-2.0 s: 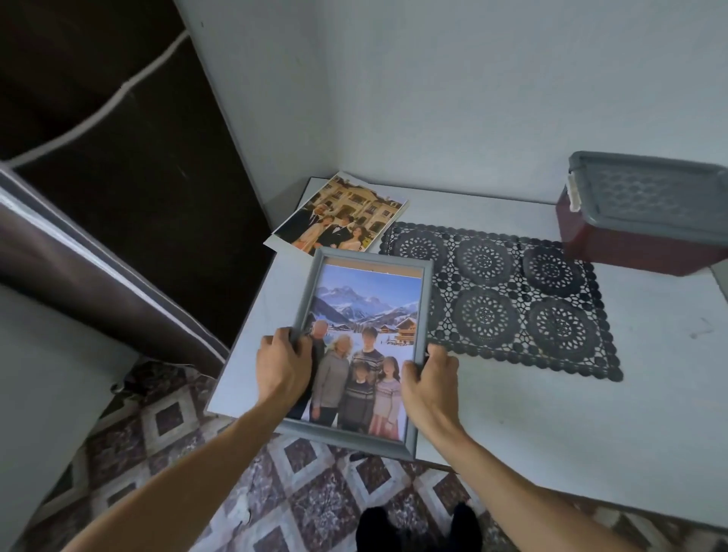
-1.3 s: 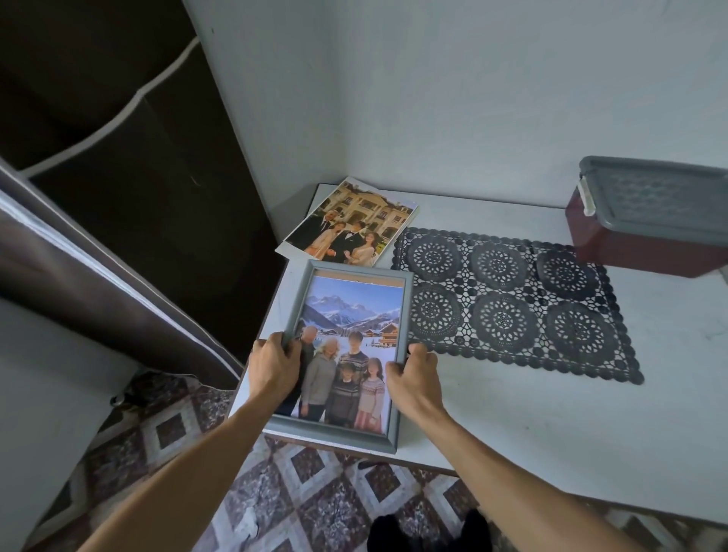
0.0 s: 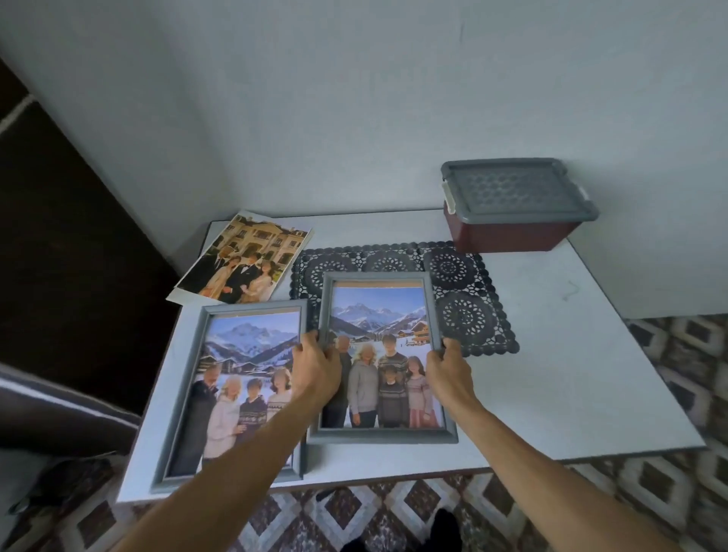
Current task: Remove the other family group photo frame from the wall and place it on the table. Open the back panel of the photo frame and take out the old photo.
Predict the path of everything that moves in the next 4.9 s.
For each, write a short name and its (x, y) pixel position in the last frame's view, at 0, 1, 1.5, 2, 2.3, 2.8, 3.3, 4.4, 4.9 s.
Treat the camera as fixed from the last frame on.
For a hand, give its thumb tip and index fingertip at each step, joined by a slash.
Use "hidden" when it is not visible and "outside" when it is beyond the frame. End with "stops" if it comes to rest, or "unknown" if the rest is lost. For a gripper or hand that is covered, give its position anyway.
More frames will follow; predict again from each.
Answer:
gray picture frame: (381, 355) (434, 311) (423, 345) stops
brown cardboard back panel: hidden (440, 317) (423, 345) (421, 352) (421, 353) (421, 346) stops
family photo print with mansion: (243, 261) (243, 261) (243, 261) (243, 261) (243, 261) (243, 261) (243, 261) (252, 257) (267, 258)
left hand: (332, 346)/(323, 340) (418, 274)/(432, 287) (381, 334)/(383, 344) (377, 356)/(365, 351) (375, 352)/(362, 346) (317, 306)/(316, 307) (215, 275)/(220, 277) (202, 289)/(201, 287) (224, 290)/(214, 283)
right hand: (434, 350)/(433, 349) (439, 279)/(425, 278) (479, 336)/(473, 320) (491, 353)/(478, 346) (469, 344)/(466, 330) (383, 304)/(374, 302) (288, 273)/(283, 272) (283, 271)/(291, 271) (297, 281)/(300, 282)

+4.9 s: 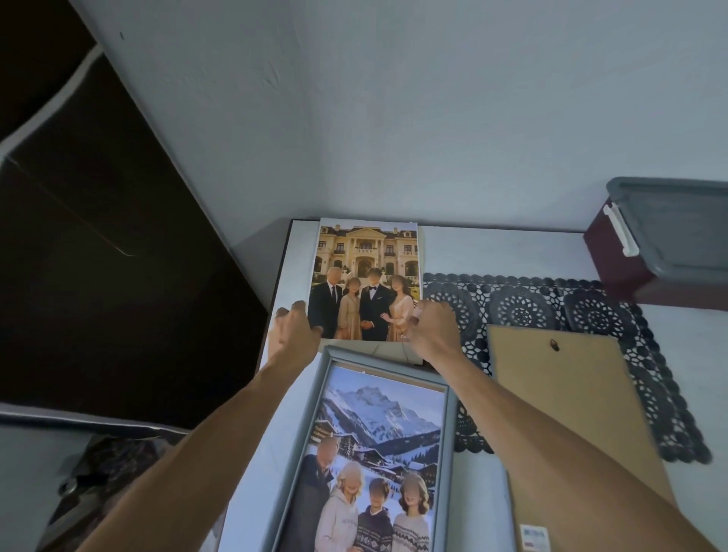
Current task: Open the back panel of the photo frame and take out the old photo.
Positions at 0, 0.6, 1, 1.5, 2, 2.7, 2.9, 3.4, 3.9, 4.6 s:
gray picture frame: (578, 438) (578, 438) (578, 438) (578, 438) (588, 448) (588, 458) (594, 463) (598, 466) (589, 456) (600, 467)
brown cardboard back panel: (578, 430) (578, 430) (578, 430) (578, 430) (589, 449) (589, 458) (594, 463) (599, 467) (590, 456) (601, 467)
left hand: (316, 323)/(302, 310) (388, 319)/(386, 313) (485, 357)/(480, 358) (518, 391)/(497, 377) (513, 389)/(527, 406) (534, 365)/(547, 383) (529, 370)/(547, 384) (541, 377)/(567, 395) (527, 347)/(548, 361) (535, 339)/(549, 353)
right hand: (406, 320)/(407, 319) (443, 319)/(434, 310) (524, 352)/(510, 351) (633, 401)/(620, 408) (617, 402)/(604, 400) (597, 395)/(587, 385) (596, 402)/(594, 384) (596, 400)/(592, 380) (600, 393)/(595, 376) (585, 336)/(572, 323)

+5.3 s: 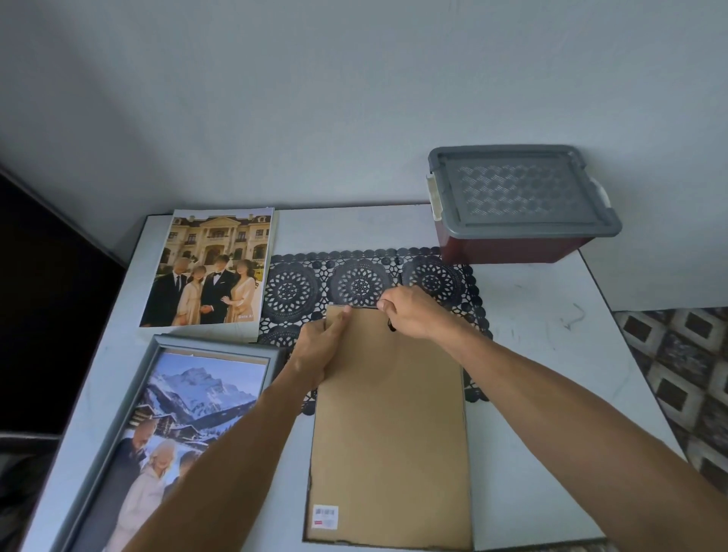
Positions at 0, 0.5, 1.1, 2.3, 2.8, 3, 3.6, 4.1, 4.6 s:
gray picture frame: (391, 421) (387, 425) (377, 433) (379, 407) (405, 424) (401, 424) (396, 423) (392, 428) (391, 421)
brown cardboard back panel: (391, 421) (387, 425) (377, 433) (379, 407) (405, 424) (401, 424) (396, 423) (392, 428) (391, 421)
left hand: (350, 305)/(351, 329) (345, 302)/(351, 326) (352, 319)/(339, 306) (386, 324)/(375, 301) (387, 323)/(373, 314) (380, 321)/(368, 315) (390, 324)/(376, 323) (370, 327)/(352, 323) (358, 326)/(343, 311)
right hand: (380, 301)/(391, 320) (380, 309)/(382, 308) (426, 328)/(420, 324) (449, 309)/(437, 316) (444, 312)/(427, 312) (436, 311)/(425, 310) (445, 326)/(441, 292) (461, 362)/(461, 363) (460, 347)/(453, 354)

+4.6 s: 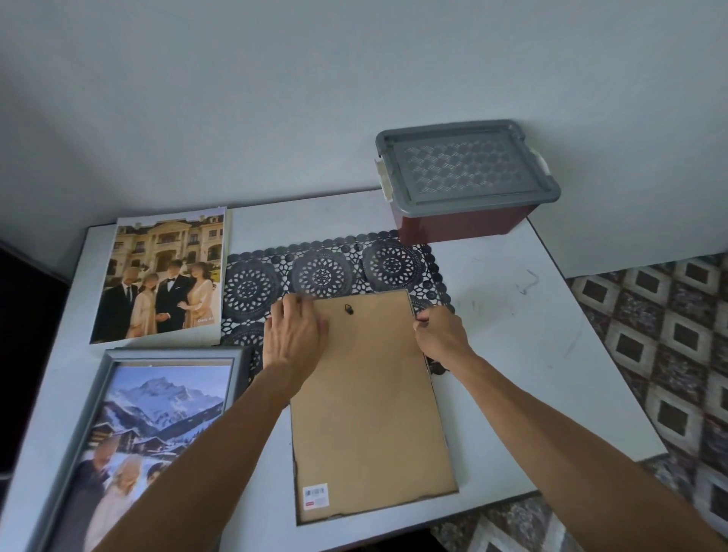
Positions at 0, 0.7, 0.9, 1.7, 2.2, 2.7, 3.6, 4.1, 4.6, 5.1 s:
gray picture frame: (364, 404) (359, 388) (361, 395) (372, 417) (386, 423) (371, 423) (371, 421) (363, 420) (360, 404) (358, 399)
brown cardboard back panel: (364, 404) (359, 388) (361, 395) (372, 417) (386, 423) (371, 423) (371, 421) (363, 420) (358, 402) (354, 394)
left hand: (321, 315)/(305, 302) (297, 304)/(301, 312) (307, 285)/(298, 309) (316, 285)/(305, 310) (356, 310)/(347, 308) (373, 311)/(365, 303) (363, 310)/(346, 308) (359, 299)/(340, 307) (362, 292)/(336, 306) (339, 272)/(320, 291)
right hand: (424, 323)/(419, 330) (432, 327)/(424, 330) (413, 310)/(419, 325) (407, 299)/(400, 302) (412, 301)/(405, 307) (405, 303)/(398, 307) (402, 302)/(398, 310) (392, 303)/(391, 303) (399, 290)/(395, 297) (408, 312)/(395, 305)

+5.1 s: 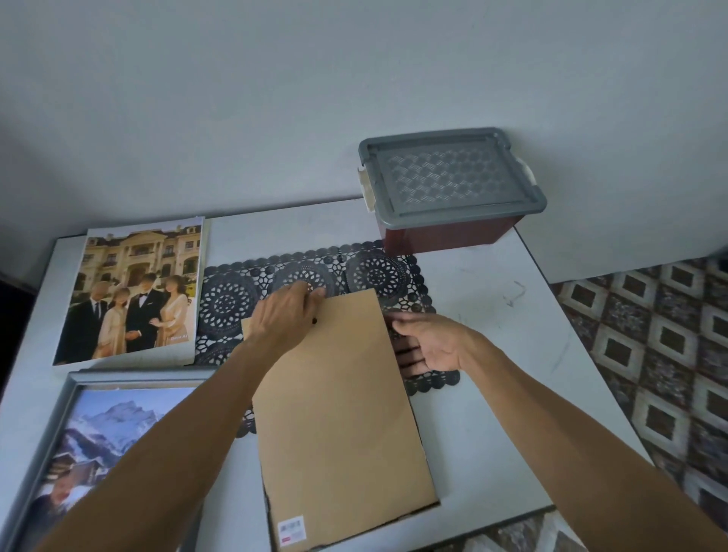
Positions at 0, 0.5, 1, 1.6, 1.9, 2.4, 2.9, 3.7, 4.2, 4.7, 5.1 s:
gray picture frame: (339, 421) (349, 407) (372, 502) (379, 516) (380, 521) (349, 490) (373, 518) (387, 503) (398, 496) (374, 515) (344, 539)
brown cardboard back panel: (336, 415) (344, 398) (339, 391) (348, 385) (345, 384) (343, 351) (346, 370) (343, 372) (351, 367) (339, 365) (345, 362)
snowy family photo with white back: hidden hidden hidden hidden hidden (348, 479) (370, 511) (392, 481) (394, 479) (371, 504) (331, 525)
left hand: (320, 287)/(300, 307) (332, 287)/(310, 295) (316, 281)/(301, 291) (268, 321)/(246, 315) (270, 323)/(263, 324) (283, 339)/(274, 336) (271, 327)/(264, 325) (250, 310)/(253, 315) (272, 337)/(271, 341) (262, 331)/(273, 327) (264, 339)/(279, 333)
right hand: (392, 327)/(378, 321) (377, 322)/(385, 313) (371, 330)/(385, 319) (383, 319)/(387, 312) (385, 319)/(390, 316) (395, 318)/(390, 322) (407, 362)/(395, 318) (414, 337)/(402, 329) (409, 322)/(405, 317) (389, 319)/(391, 314) (403, 322)/(401, 325)

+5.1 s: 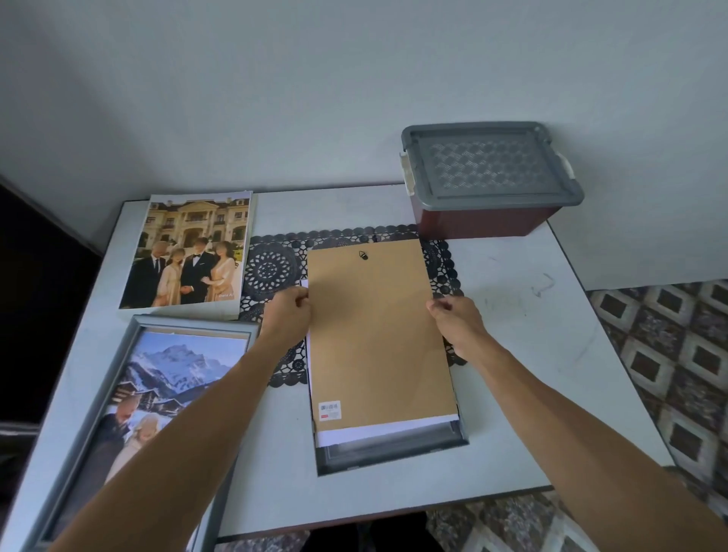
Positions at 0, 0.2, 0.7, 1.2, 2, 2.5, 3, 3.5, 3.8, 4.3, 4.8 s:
brown cardboard back panel: (374, 331) (377, 334) (371, 332) (370, 329) (368, 318) (392, 320) (448, 363) (520, 361) (523, 364) stops
left hand: (303, 302)/(316, 299) (303, 313)/(306, 295) (304, 316)/(307, 303) (309, 303)/(312, 307) (303, 312)/(314, 318) (328, 308)/(328, 319) (383, 349)/(383, 360) (454, 343)/(452, 346) (455, 347)/(458, 358) (463, 252)/(459, 215) (447, 238)/(451, 196)
right hand: (431, 300)/(428, 303) (434, 302)/(430, 308) (424, 316)/(420, 309) (419, 313)/(423, 315) (428, 298)/(426, 301) (460, 298)/(454, 293) (510, 330)/(506, 329) (570, 333)/(575, 336) (569, 337)/(574, 341) (522, 249)/(547, 211) (490, 228)/(520, 193)

